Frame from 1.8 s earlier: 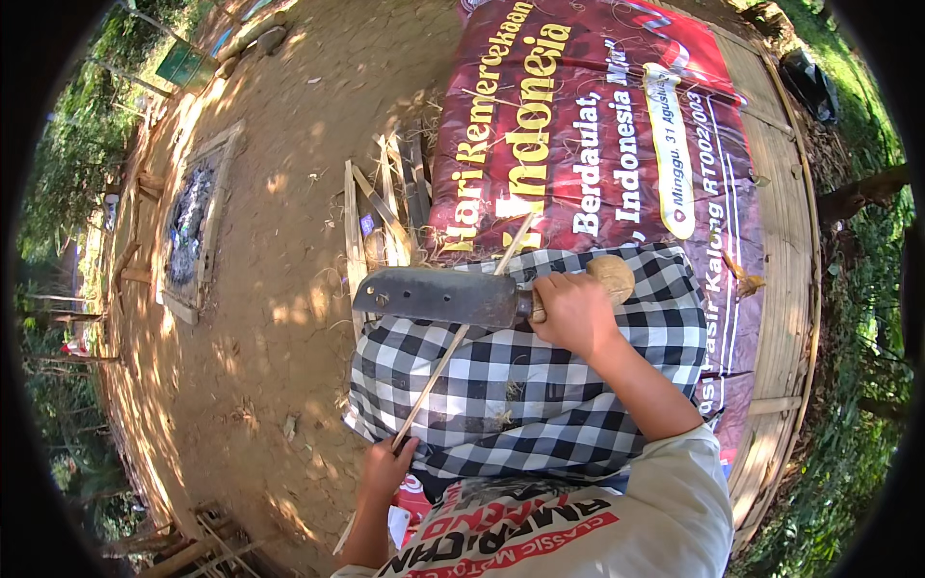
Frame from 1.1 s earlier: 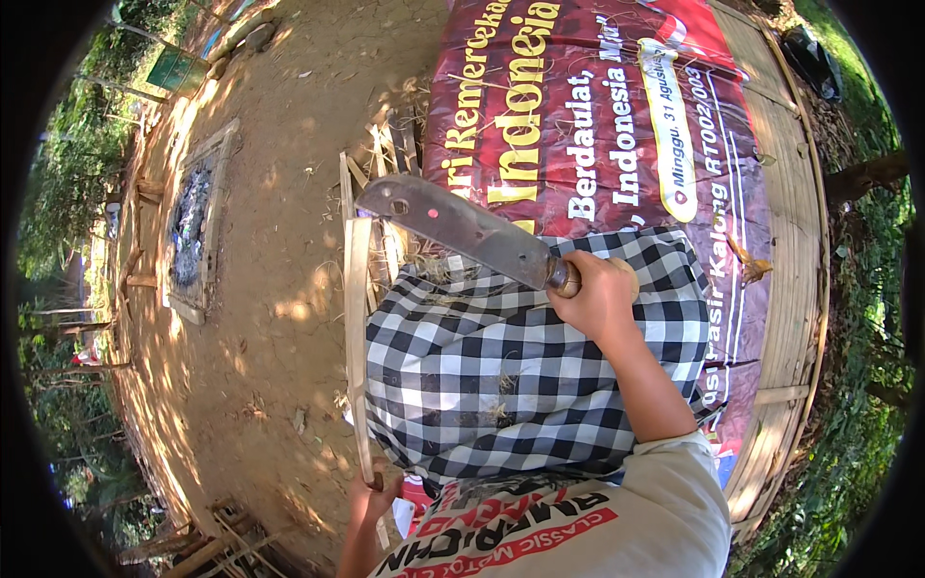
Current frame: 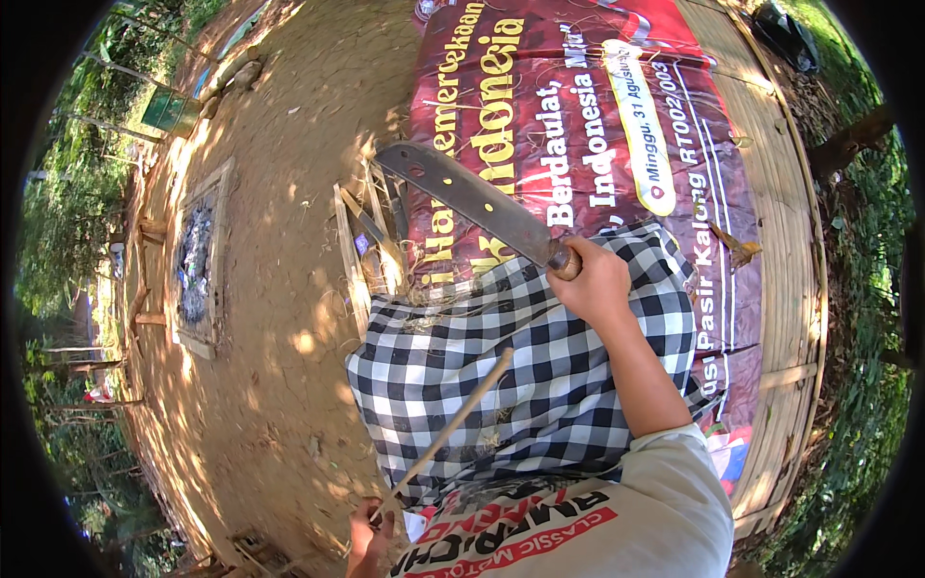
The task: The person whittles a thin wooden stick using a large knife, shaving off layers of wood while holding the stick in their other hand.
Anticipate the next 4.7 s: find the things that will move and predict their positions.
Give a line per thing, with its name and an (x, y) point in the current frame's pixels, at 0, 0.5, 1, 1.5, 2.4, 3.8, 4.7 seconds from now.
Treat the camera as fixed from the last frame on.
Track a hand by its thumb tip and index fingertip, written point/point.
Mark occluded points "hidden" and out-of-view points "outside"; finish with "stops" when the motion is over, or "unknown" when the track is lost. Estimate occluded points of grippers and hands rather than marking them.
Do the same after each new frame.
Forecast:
large knife with wooden handle: (496, 215) (479, 223) (464, 284) (445, 315) (448, 272) (443, 295) (462, 195)
thin flat bamboo stick: (438, 441) (416, 374) (436, 370) (428, 368) (438, 346) (401, 347) (409, 350)
left hand: (387, 511)/(382, 511) (396, 427)/(393, 442) (407, 437)/(403, 447) (406, 429)/(403, 442) (407, 427)/(402, 445) (386, 409)/(388, 448) (397, 411)/(399, 439)
right hand: (553, 268)/(564, 246) (541, 279)/(550, 255) (525, 294)/(530, 278) (505, 317)/(509, 306) (512, 283)/(515, 273) (505, 289)/(501, 270) (506, 257)/(507, 232)

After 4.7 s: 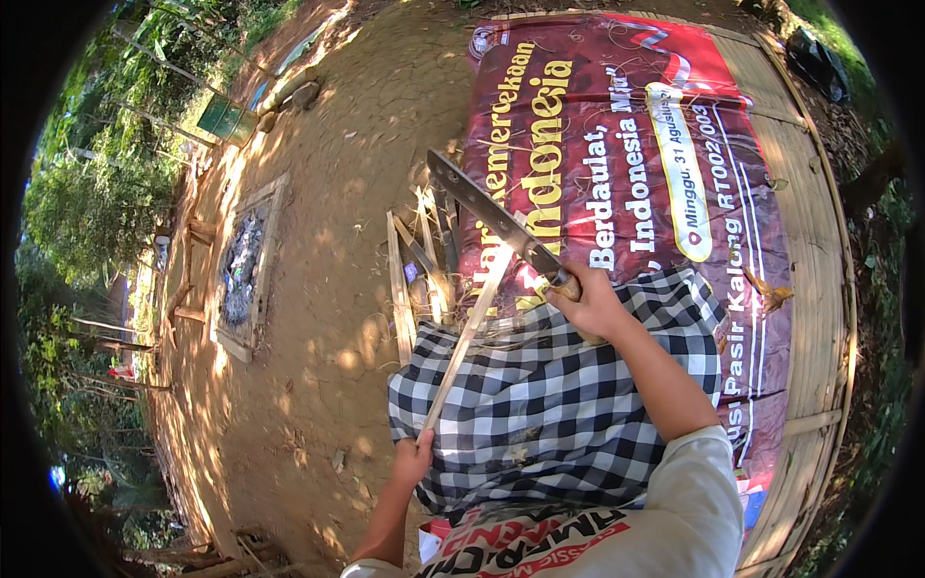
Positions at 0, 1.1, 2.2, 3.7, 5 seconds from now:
large knife with wooden handle: (513, 236) (552, 256) (552, 285) (524, 323) (494, 345)
thin flat bamboo stick: (449, 376) (467, 392) (468, 389) (470, 387) (466, 381)
right hand: (549, 295)/(552, 273) (563, 323)/(566, 311) (569, 350)/(569, 341) (547, 379)/(547, 373) (514, 407)/(522, 401)

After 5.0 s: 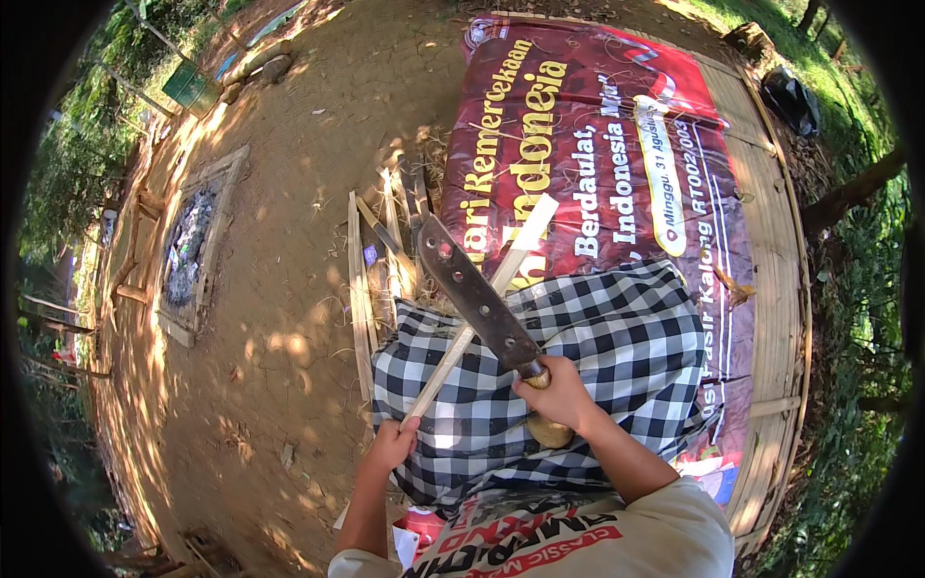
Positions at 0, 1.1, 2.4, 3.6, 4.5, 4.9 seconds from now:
large knife with wooden handle: (493, 321) (538, 247) (466, 293) (483, 263) (465, 299) (511, 230)
thin flat bamboo stick: (448, 364) (442, 367) (421, 361) (421, 343) (414, 354) (423, 351)
right hand: (516, 384)/(521, 379) (589, 273)/(597, 262) (518, 310)/(518, 292) (527, 288)/(529, 276) (513, 309)/(512, 294) (550, 266)/(553, 256)

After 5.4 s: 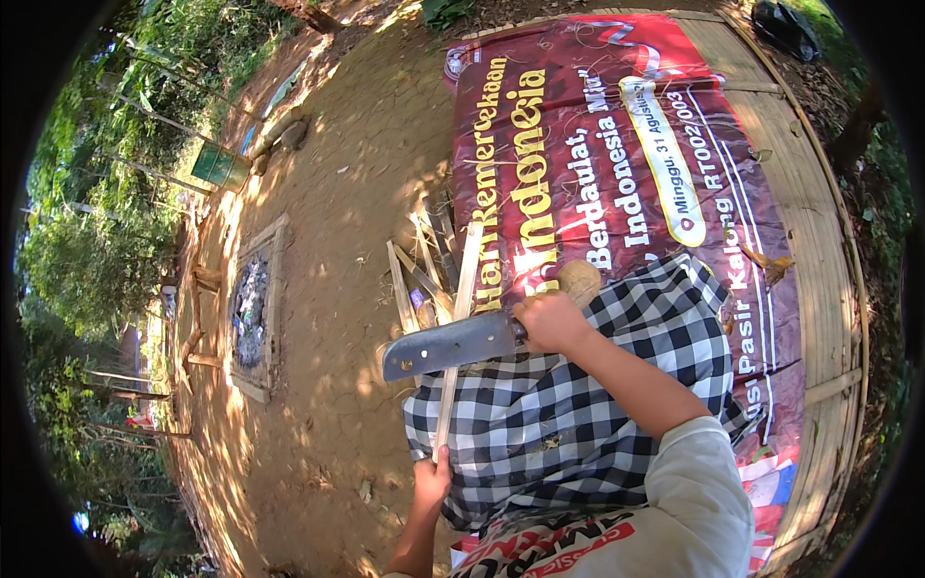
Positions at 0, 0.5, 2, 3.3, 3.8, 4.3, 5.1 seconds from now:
large knife with wooden handle: (484, 337) (493, 291) (484, 350) (522, 274) (525, 279) (524, 318) (524, 310)
thin flat bamboo stick: (448, 393) (447, 390) (465, 415) (484, 412) (486, 412) (490, 407) (491, 403)
left hand: (443, 447)/(448, 475) (445, 448)/(448, 476) (458, 466)/(454, 478) (469, 464)/(464, 469) stops
right hand: (531, 332)/(527, 317) (539, 314)/(542, 299) (535, 355)/(533, 337) (542, 331)/(544, 320) (547, 341)/(550, 334) (557, 367)/(560, 362) (556, 364)/(557, 358)

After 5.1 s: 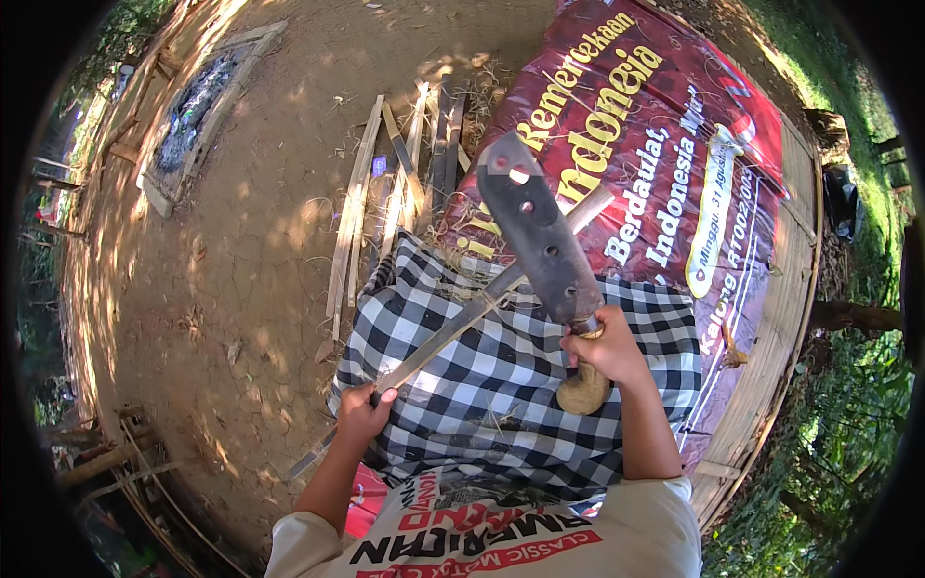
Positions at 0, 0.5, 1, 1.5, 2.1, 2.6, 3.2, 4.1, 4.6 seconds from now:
large knife with wooden handle: (558, 269) (501, 321) (552, 295) (549, 296) (560, 285) (578, 278) (600, 280) (590, 277) (600, 291)
thin flat bamboo stick: (445, 335) (440, 338) (440, 336) (424, 348) (431, 354) (436, 351) (434, 350) (429, 354) (428, 361)
right hand: (564, 343)/(567, 337) (525, 388)/(527, 382) (542, 365)/(547, 362) (540, 367)/(548, 368) (558, 343)/(562, 340) (561, 343)/(568, 334) (584, 342)/(589, 334) (573, 344)/(581, 342) (576, 349)/(584, 342)

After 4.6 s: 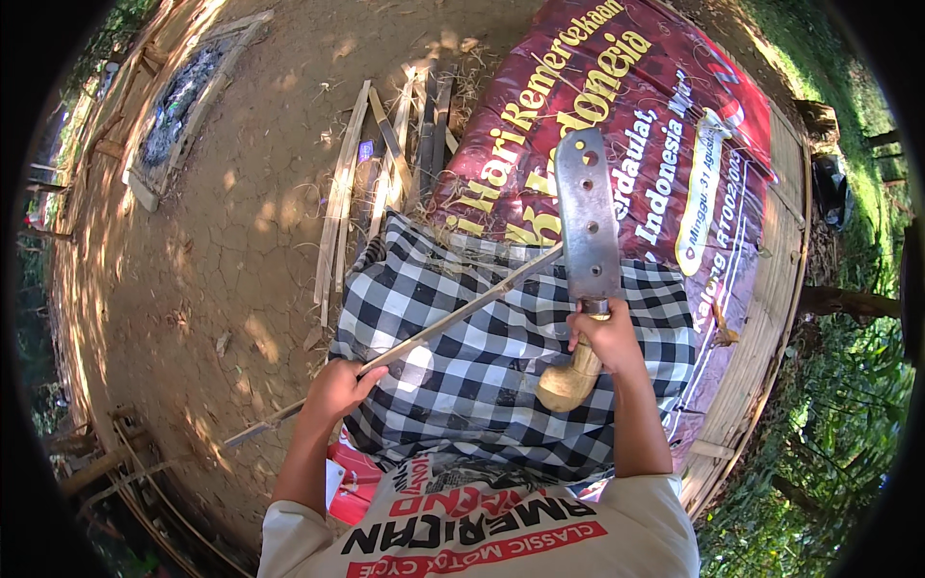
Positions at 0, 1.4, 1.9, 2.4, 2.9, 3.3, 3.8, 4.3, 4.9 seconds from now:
large knife with wooden handle: (591, 262) (540, 284) (541, 275) (517, 295) (529, 270) (488, 307) (486, 302) (432, 343) (443, 293)
right hand: (569, 320)/(577, 313) (542, 349)/(548, 339) (549, 343)/(553, 332) (530, 359)/(534, 351) (520, 344)/(523, 336) (501, 371)/(503, 365) (506, 361)/(510, 353) (483, 368)/(483, 340) (490, 334)/(499, 321)

